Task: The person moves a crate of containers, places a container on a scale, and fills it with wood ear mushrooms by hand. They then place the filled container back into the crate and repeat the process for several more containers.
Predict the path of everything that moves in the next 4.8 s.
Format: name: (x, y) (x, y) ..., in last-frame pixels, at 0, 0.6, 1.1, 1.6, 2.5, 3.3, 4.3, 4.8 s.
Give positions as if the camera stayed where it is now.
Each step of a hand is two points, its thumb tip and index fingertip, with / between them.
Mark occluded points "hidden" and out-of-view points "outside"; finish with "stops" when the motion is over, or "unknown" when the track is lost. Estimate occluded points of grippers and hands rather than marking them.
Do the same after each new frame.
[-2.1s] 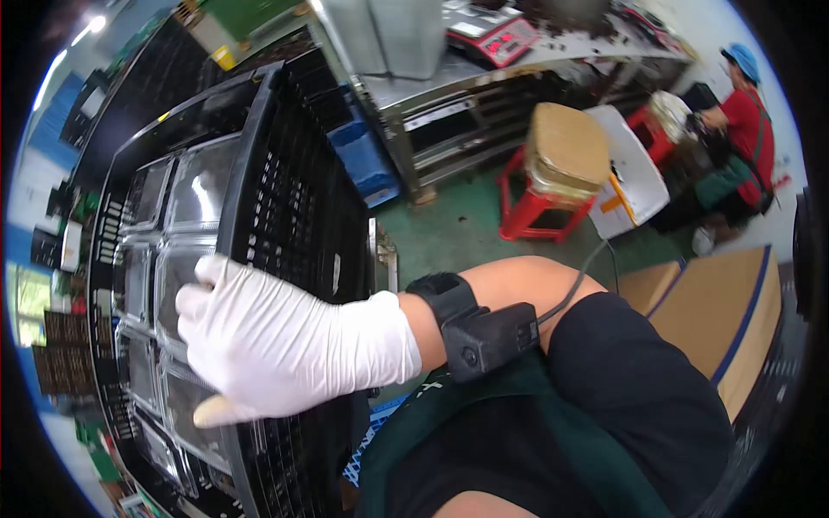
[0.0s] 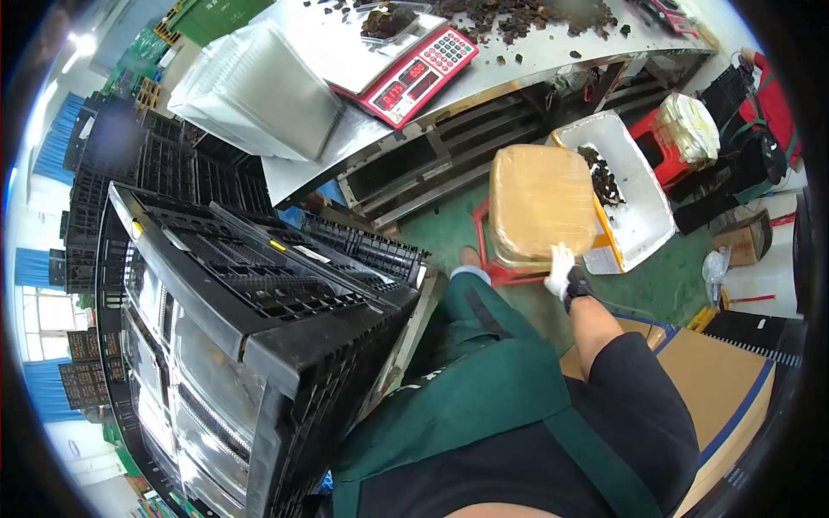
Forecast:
red stool with tan padded seat: (539, 210) (584, 262) (598, 194) hidden hidden hidden hidden hidden
clear plastic clamshell container: (387, 22) (387, 22) (387, 22) (387, 22) (387, 22) (386, 67) (394, 23) (390, 35)
handful of wood ear mushrooms: hidden hidden hidden (462, 2) outside (444, 6) (414, 5) (397, 2)
right hand: (551, 278)/(555, 247) (571, 302)/(579, 292) (556, 55)/(549, 28) (473, 16)/(466, 7) outside (446, 1)/outside (417, 0)/(408, 1) outside

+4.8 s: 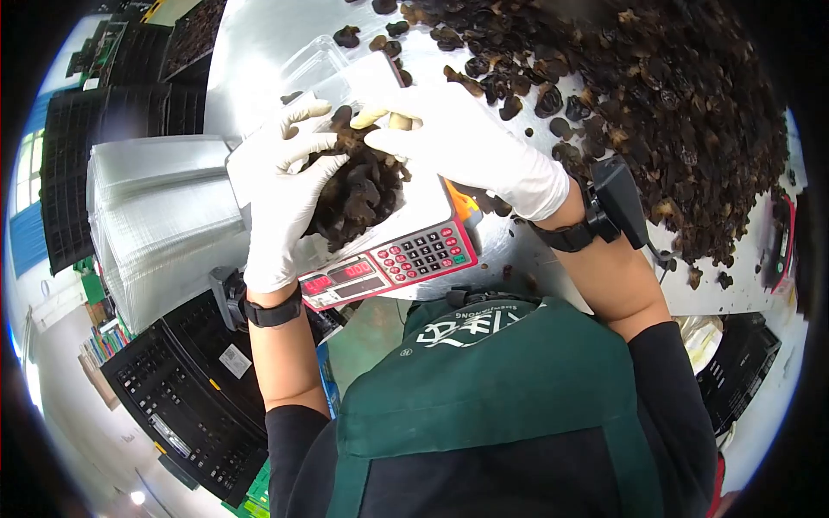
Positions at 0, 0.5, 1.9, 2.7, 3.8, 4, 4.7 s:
clear plastic clamshell container: (350, 175) (339, 185) (347, 197) (350, 190) (338, 182) (351, 175) (328, 251)
handful of wood ear mushrooms: (376, 132) (362, 138) (327, 164) (331, 162) hidden hidden hidden
left hand: (341, 160)/(338, 138) (282, 147)/(271, 120) (319, 186)/(310, 178) (319, 185)/(309, 177) (215, 193)/(191, 156) (293, 282)/(292, 246) (315, 392)/(260, 346)
right hand: (374, 141)/(368, 122) (366, 145)/(362, 125) (335, 157)/(339, 153) (345, 144)/(341, 137) (448, 144)/(433, 134) (429, 162)/(415, 138) (392, 296)/(353, 232)

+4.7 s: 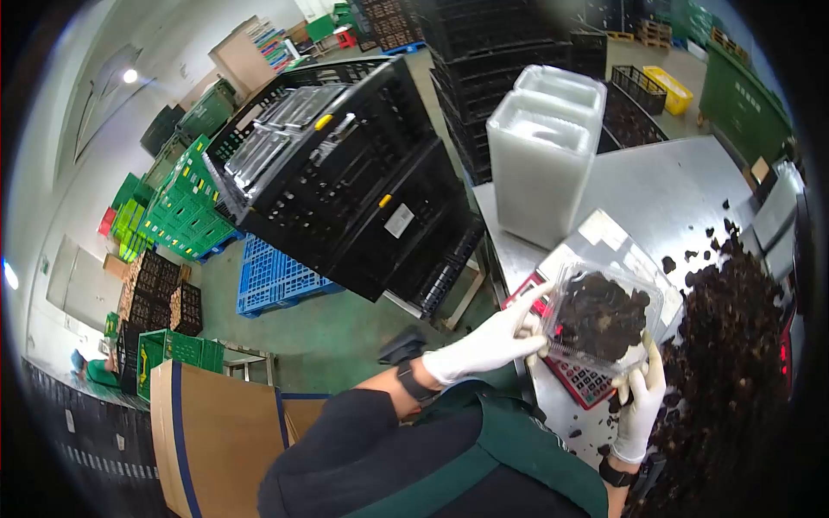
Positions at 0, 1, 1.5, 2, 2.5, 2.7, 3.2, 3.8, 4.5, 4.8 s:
black plastic crate of containers: (317, 155) (278, 155) (276, 179) (272, 192) (586, 267) stops
clear plastic clamshell container: (601, 317) (448, 82) (245, 91) (200, 212) (200, 212) hidden hidden hidden hidden hidden
clear plastic clamshell container: hidden hidden hidden hidden hidden hidden (577, 109) (651, 312) (648, 304) (646, 305)
handful of wood ear mushrooms: hidden hidden hidden hidden hidden hidden hidden (665, 426) (682, 414) (694, 389)
left hand: (542, 343)/(549, 285) (285, 217)/(267, 196) (371, 178)/(344, 149) (343, 202)/(340, 181) (475, 244)/(494, 209) (558, 164)/(568, 139) (538, 120)/(535, 115) (613, 352)/(631, 342) (606, 335)/(620, 325) (610, 342)/(617, 339)
right hand: (635, 369)/(647, 335) (531, 101)/(522, 86) (276, 38)/(282, 31) (209, 123)/(222, 130) (563, 63)/(558, 69) (712, 335)/(702, 317) (614, 492)/(628, 490) (631, 434)/(656, 421) (684, 412)/(684, 405) (706, 380)/(699, 367)

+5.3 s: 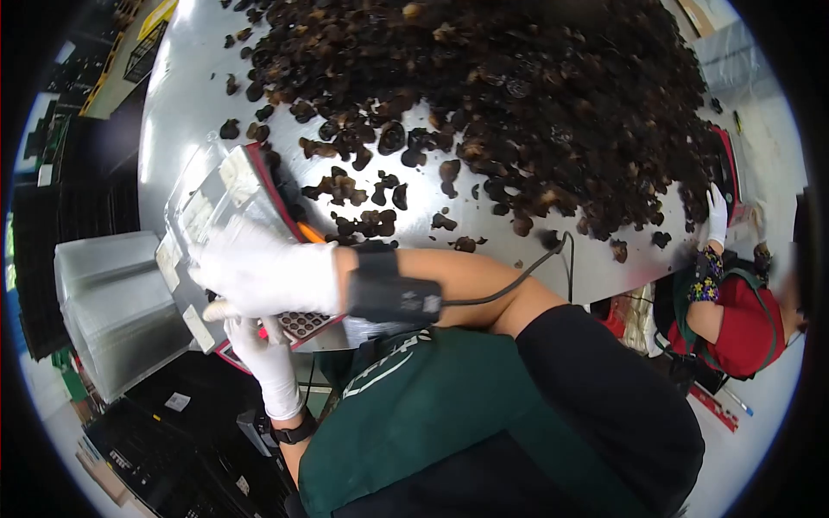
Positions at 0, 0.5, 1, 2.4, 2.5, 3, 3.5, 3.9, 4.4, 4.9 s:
clear plastic clamshell container: (220, 220) (237, 244) (239, 250) (245, 241) (244, 244) (246, 231) (243, 234) (255, 236) (249, 232) (249, 238)
handful of wood ear mushrooms: (227, 275) (245, 260) (245, 260) hidden hidden hidden hidden hidden hidden hidden
handful of wood ear mushrooms: (447, 136) (463, 138) (378, 126) (248, 250) (248, 250) hidden hidden hidden hidden hidden
single wood ear mushroom piece: hidden hidden hidden (346, 109) (349, 110) (479, 132) (592, 302) hidden hidden hidden
handful of wood ear mushrooms: hidden hidden hidden hidden hidden hidden hidden (541, 192) (570, 155) (556, 144)
left hand: (264, 309)/(255, 296) (261, 303)/(262, 292) (262, 301)/(262, 289) (248, 302)/(203, 271) (245, 303)/(198, 270) (265, 251)/(256, 222) (239, 246)/(227, 233) (258, 253)/(249, 210) (259, 252)/(241, 214) (231, 265)/(200, 231)
right hand: (217, 319)/(218, 274) (462, 149)/(456, 128) (381, 140)/(369, 119) (353, 116)/(345, 106) (357, 114)/(351, 102) (493, 143)/(470, 136) (607, 314)/(603, 298) (526, 220)/(540, 186) (561, 160)/(565, 146) (547, 150)/(543, 140)

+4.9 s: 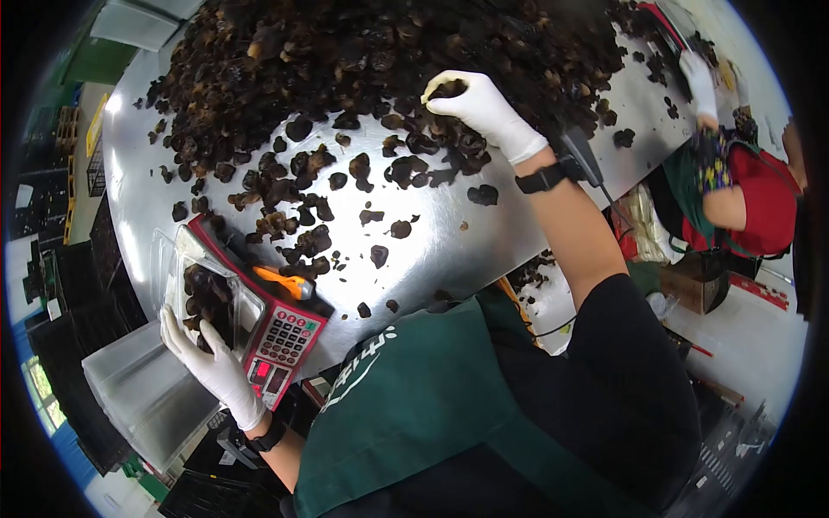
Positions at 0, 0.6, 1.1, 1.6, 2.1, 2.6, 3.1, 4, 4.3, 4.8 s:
clear plastic clamshell container: (207, 298) (219, 293) (218, 306) (216, 296) (218, 294) (206, 306) (224, 288) (224, 296) (224, 289) (268, 411)
handful of wood ear mushrooms: (446, 92) (208, 204) (192, 294) (216, 293) hidden hidden hidden hidden hidden hidden
small clump of wood ear mushrooms: hidden hidden hidden (251, 210) (338, 176) (340, 144) (271, 187) hidden hidden hidden
left hand: (198, 324)/(165, 307) (215, 344)/(181, 333) (199, 369)/(168, 363) (175, 427)/(155, 424) (160, 316)/(141, 315) (161, 317)/(144, 305) (164, 308)/(149, 306) (236, 371)/(203, 357) (228, 363)/(208, 347) (255, 491)/(214, 455)
right hand: (429, 103)/(422, 96) (175, 256)/(171, 248) (176, 334)/(164, 315) (238, 216)/(252, 219) (321, 180)/(338, 172) (336, 135)/(335, 136) (270, 185)/(250, 171) (234, 259)/(229, 249) (232, 266)/(225, 254) (218, 419)/(213, 382)

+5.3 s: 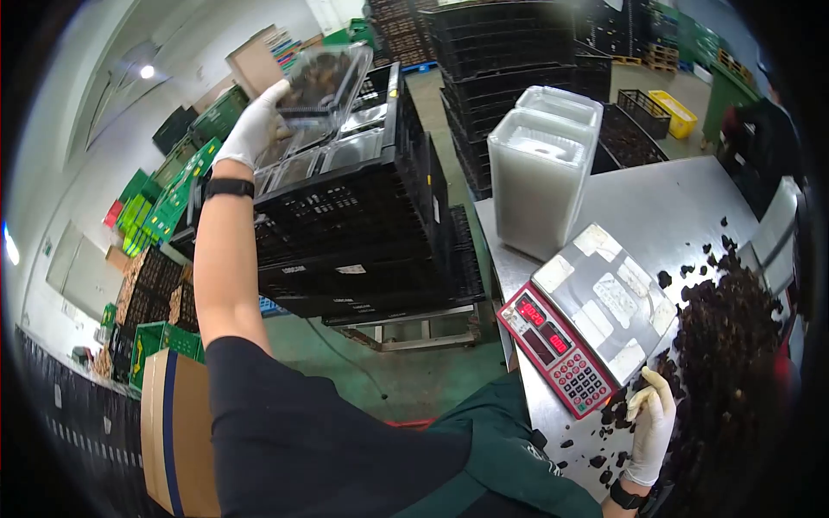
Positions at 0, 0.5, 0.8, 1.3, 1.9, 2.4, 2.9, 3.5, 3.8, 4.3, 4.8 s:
clear plastic clamshell container: hidden hidden (572, 124) (567, 78) (643, 333) (644, 331) (643, 319) (638, 327) (645, 332) stops
handful of wood ear mushrooms: hidden hidden outside outside (633, 515) (646, 482) (683, 449) (636, 332) stops
large handful of wood ear mushrooms: hidden hidden hidden hidden hidden hidden hidden (745, 405) (736, 413) (695, 435) (702, 416)
left hand: (290, 85)/(293, 84) (518, 124)/(541, 102) (520, 138)/(520, 136) (538, 92)/(543, 80) (603, 359)/(627, 353) (602, 359)/(625, 352) (606, 326)/(629, 300) (606, 331)/(628, 301) (606, 333)/(629, 305) stops
right hand: (653, 386)/(645, 372) (651, 459)/(649, 445) outside outside (637, 516)/(635, 509) (639, 489)/(655, 484) (689, 441)/(690, 441) (659, 338)/(666, 328) (717, 422)/(740, 402) (684, 432)/(690, 427) (705, 403)/(699, 390)

